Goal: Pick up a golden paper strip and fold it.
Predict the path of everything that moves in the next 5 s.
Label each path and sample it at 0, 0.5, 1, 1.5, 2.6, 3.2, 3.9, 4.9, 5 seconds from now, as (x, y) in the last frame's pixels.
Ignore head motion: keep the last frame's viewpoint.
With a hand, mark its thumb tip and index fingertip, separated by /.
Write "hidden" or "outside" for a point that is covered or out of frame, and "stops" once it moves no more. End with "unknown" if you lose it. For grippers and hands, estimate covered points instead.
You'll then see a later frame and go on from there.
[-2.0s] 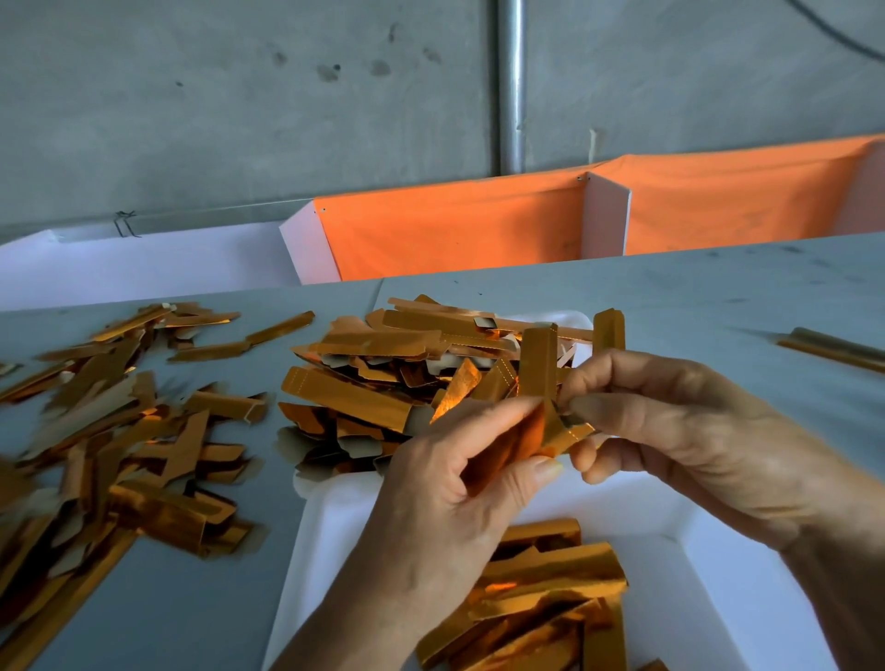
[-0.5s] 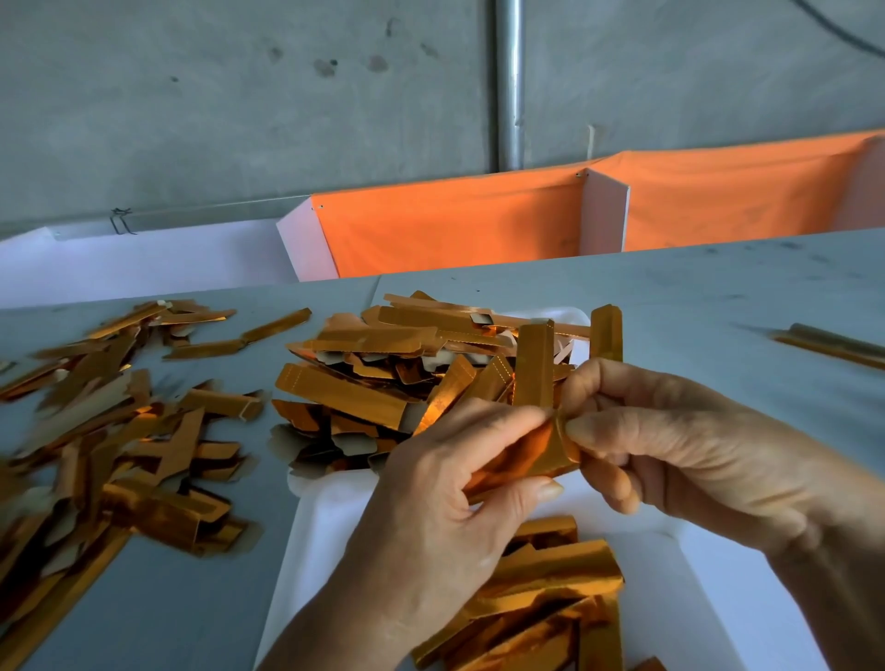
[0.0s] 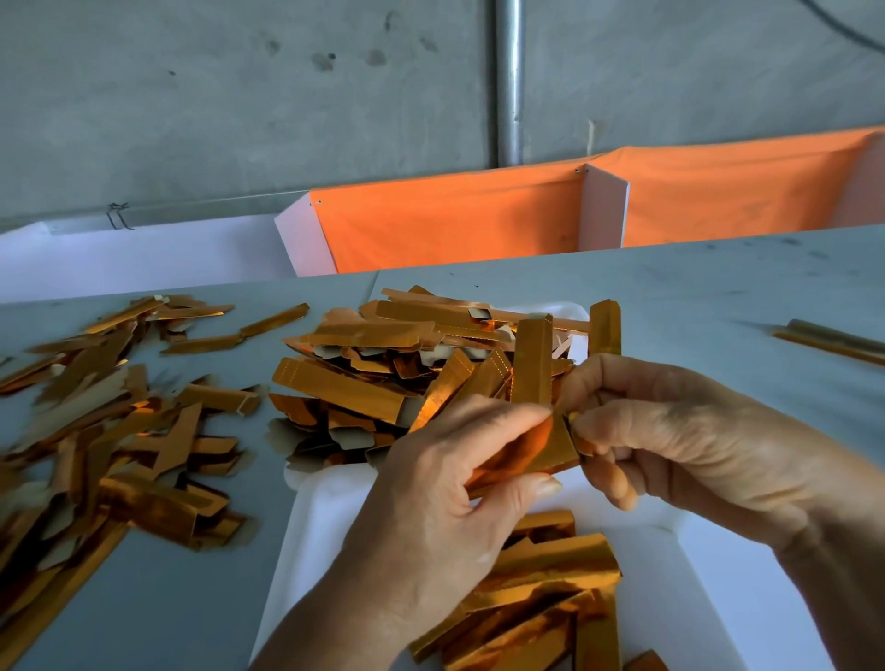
golden paper strip: (532, 451) (535, 446) (541, 447) (547, 450) (539, 437) (537, 444) (530, 574) stops
golden paper strip: (485, 378) (485, 378) (485, 378) (485, 378) (485, 378) (485, 378) (485, 378) (523, 466) (509, 480)
golden paper strip with white tab: (442, 387) (442, 387) (442, 387) (442, 387) (442, 387) (442, 387) (442, 387) (557, 367) (546, 375)
left hand: (566, 482)/(569, 399) (566, 476)/(565, 388) (576, 485)/(570, 392) (576, 477)/(573, 386) (563, 462)/(561, 371) (573, 472)/(571, 393) (446, 406)/(407, 347) (420, 366)/(438, 375) (476, 383)/(474, 373)
right hand: (580, 439)/(566, 424) (563, 420)/(571, 423) (593, 429)/(569, 404) (594, 439)/(578, 415) (577, 410)/(567, 406) (562, 409)/(554, 421) (544, 453)/(543, 457) (552, 369)/(533, 383) (546, 375)/(526, 389)

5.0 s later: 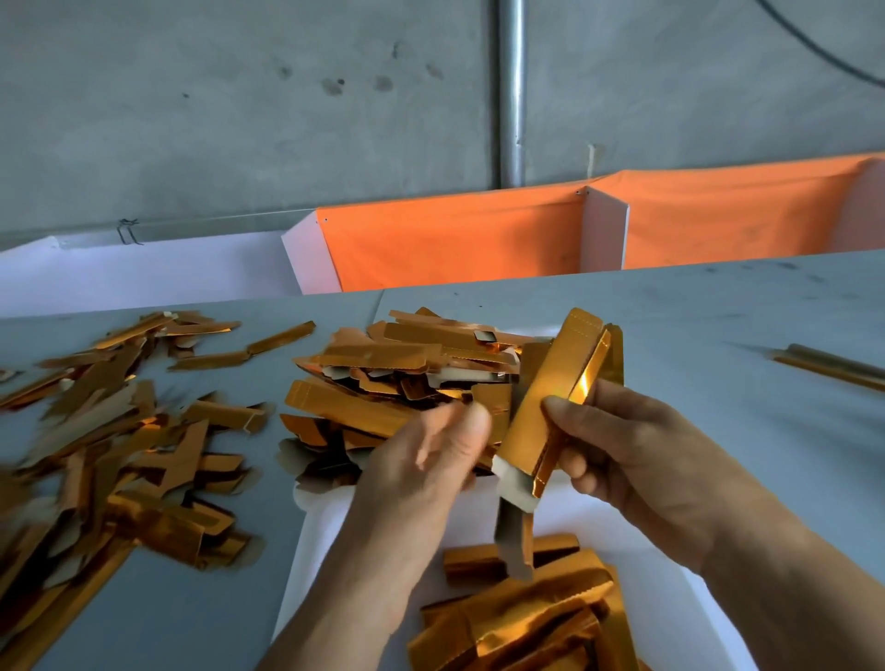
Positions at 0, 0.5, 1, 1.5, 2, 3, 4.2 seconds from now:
golden paper strip: (516, 505) (477, 443) (468, 433) (471, 437) (503, 438) (524, 457) (523, 445)
golden paper strip with white tab: (552, 403) (550, 395) (539, 396) (532, 389) stops
left hand: (484, 409)/(480, 398) (499, 431)/(518, 385) (481, 437)/(485, 385) (492, 436)/(489, 412) (511, 464)/(548, 419) (522, 437)/(547, 466) (562, 482)/(529, 373)
right hand: (551, 401)/(531, 414) (558, 387)/(530, 414) (570, 375)/(561, 394) (502, 451)/(510, 468) (515, 433)/(504, 458) (578, 385)/(565, 397) (567, 404)/(558, 419)

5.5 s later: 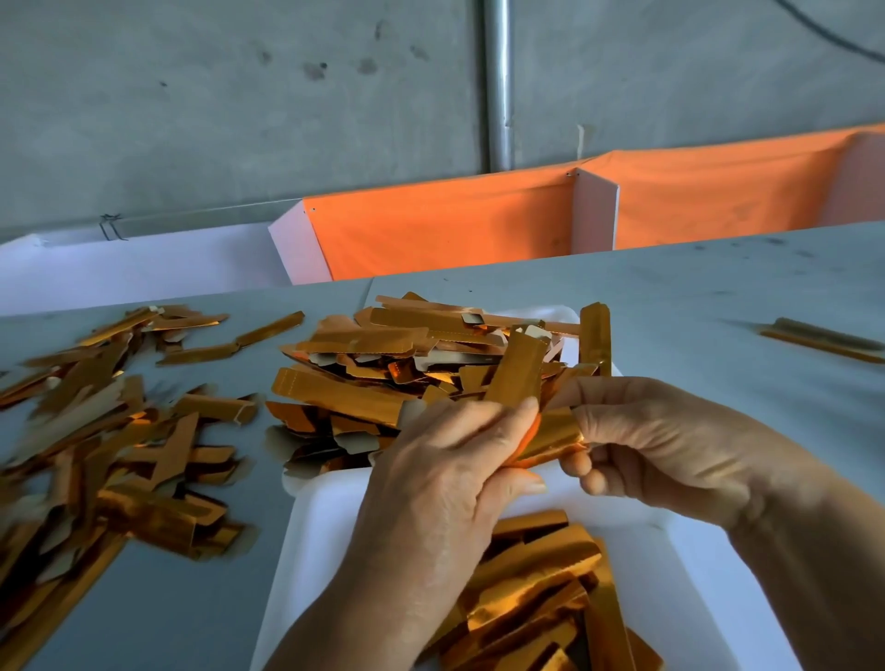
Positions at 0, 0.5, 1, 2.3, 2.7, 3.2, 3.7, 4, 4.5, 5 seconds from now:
golden paper strip: (542, 437) (534, 416) (498, 424) (494, 430) (501, 439) (503, 435) (523, 439) (519, 439) (496, 429) (463, 397)
left hand: (538, 479)/(533, 390) (526, 439)/(531, 371) (510, 447)/(525, 386) (508, 454)/(525, 407) (513, 465)/(532, 414) (512, 460)/(536, 411) (500, 456)/(534, 404) (513, 461)/(545, 409) (525, 460)/(533, 383) (490, 392)/(446, 335)
right hand: (552, 429)/(541, 432) (565, 404)/(558, 424) (559, 402)/(548, 397) (558, 395)/(540, 382) (542, 429)/(556, 423) (570, 426)/(555, 409) (550, 415)/(549, 414) (561, 411)/(546, 404) (555, 384)/(539, 412) (494, 487)/(507, 450)

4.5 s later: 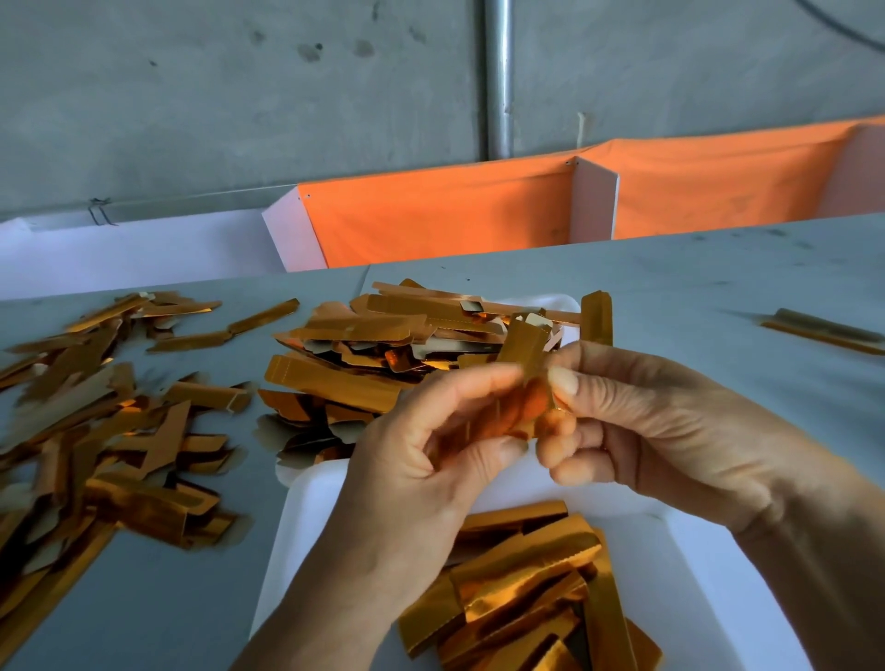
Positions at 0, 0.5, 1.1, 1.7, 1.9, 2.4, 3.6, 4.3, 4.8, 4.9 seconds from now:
golden paper strip: (498, 418) (464, 385) (500, 412) (493, 423) (494, 423) (506, 425) (525, 418) (526, 453) (535, 450) (542, 443)
left hand: (528, 450)/(538, 371) (493, 380)/(446, 320) (490, 413)/(503, 346) (530, 442)/(500, 329) (530, 440)/(495, 330) (538, 447)/(516, 332) (554, 450)/(531, 330) (528, 448)/(536, 410) (529, 440)/(531, 436) (534, 443)/(529, 455)
right hand: (561, 371)/(544, 400) (495, 479)/(509, 440) (488, 405)/(507, 395) (488, 409)/(506, 402) (502, 408)/(503, 401) (521, 405)/(499, 421) (534, 376)/(506, 399) (533, 409)/(525, 403) (540, 390)/(530, 409) (541, 381)/(537, 400)

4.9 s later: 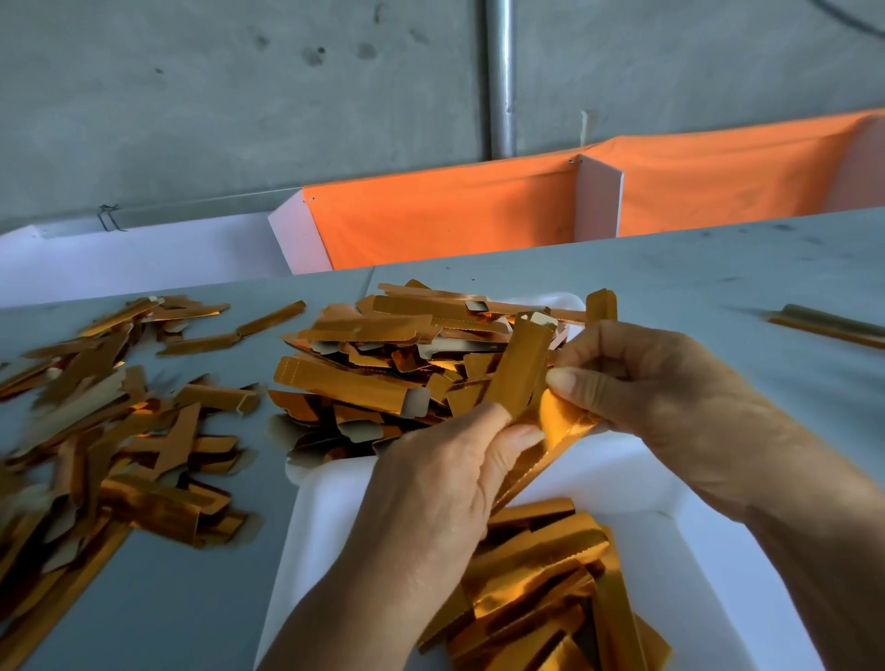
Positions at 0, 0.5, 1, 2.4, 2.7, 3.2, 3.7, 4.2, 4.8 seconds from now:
golden paper strip: (548, 440) (521, 418) (514, 422) (503, 423) (506, 433) (507, 434) (505, 431) (519, 468) (535, 565)
left hand: (539, 440)/(535, 452) (566, 453)/(549, 371) (556, 436)/(561, 372) (536, 445)/(550, 377) (539, 456)/(549, 388) (551, 454)/(546, 401) (542, 449)/(546, 397) (570, 489)/(560, 438) (532, 436)/(514, 462)
right hand: (546, 379)/(542, 398) (541, 360)/(532, 384) (571, 375)/(552, 387) (569, 378)/(529, 381) (553, 423)/(541, 406) (550, 413)/(548, 405) (549, 395)/(540, 391) (587, 339)/(599, 355) (578, 381)/(566, 358)

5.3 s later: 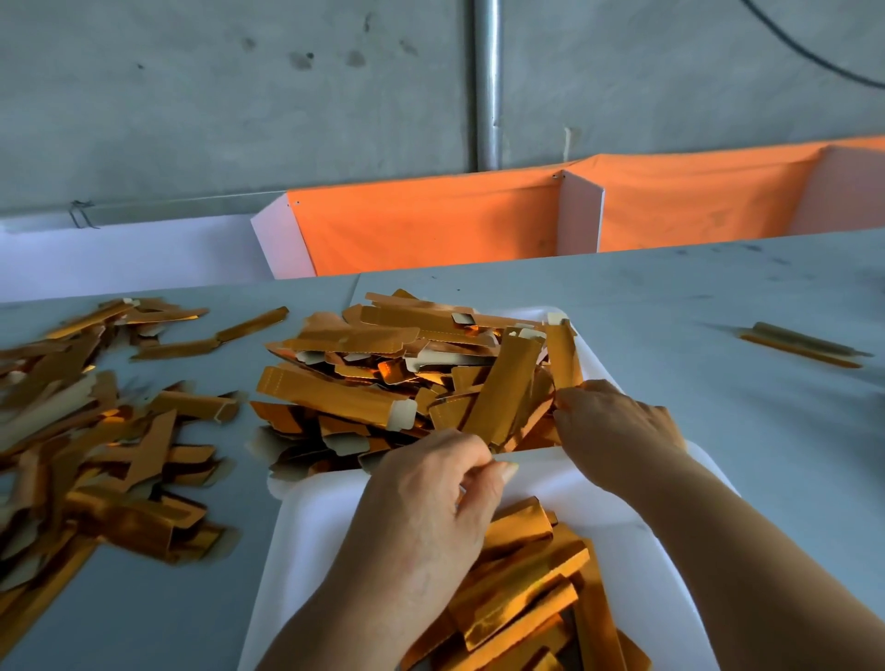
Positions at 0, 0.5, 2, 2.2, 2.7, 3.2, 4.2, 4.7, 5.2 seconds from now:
golden paper strip: (563, 356) (562, 327) (517, 446) (559, 535) (523, 444) (548, 450) (540, 442) (532, 425) (503, 425)
left hand: (521, 456)/(515, 480) (505, 444)/(509, 454) (495, 419)/(535, 456) (543, 446)/(529, 408) (566, 487)/(524, 375) (545, 483)/(532, 352) (507, 474)/(524, 398) (513, 449)/(538, 379) (518, 455)/(521, 404)
right hand: (564, 404)/(551, 408) (591, 358)/(580, 377) (558, 394)/(563, 406) (527, 399)/(545, 424) (550, 402)/(556, 425) (553, 449)/(541, 460) (537, 433)/(520, 446) (550, 406)/(526, 408) (562, 379)/(552, 391)

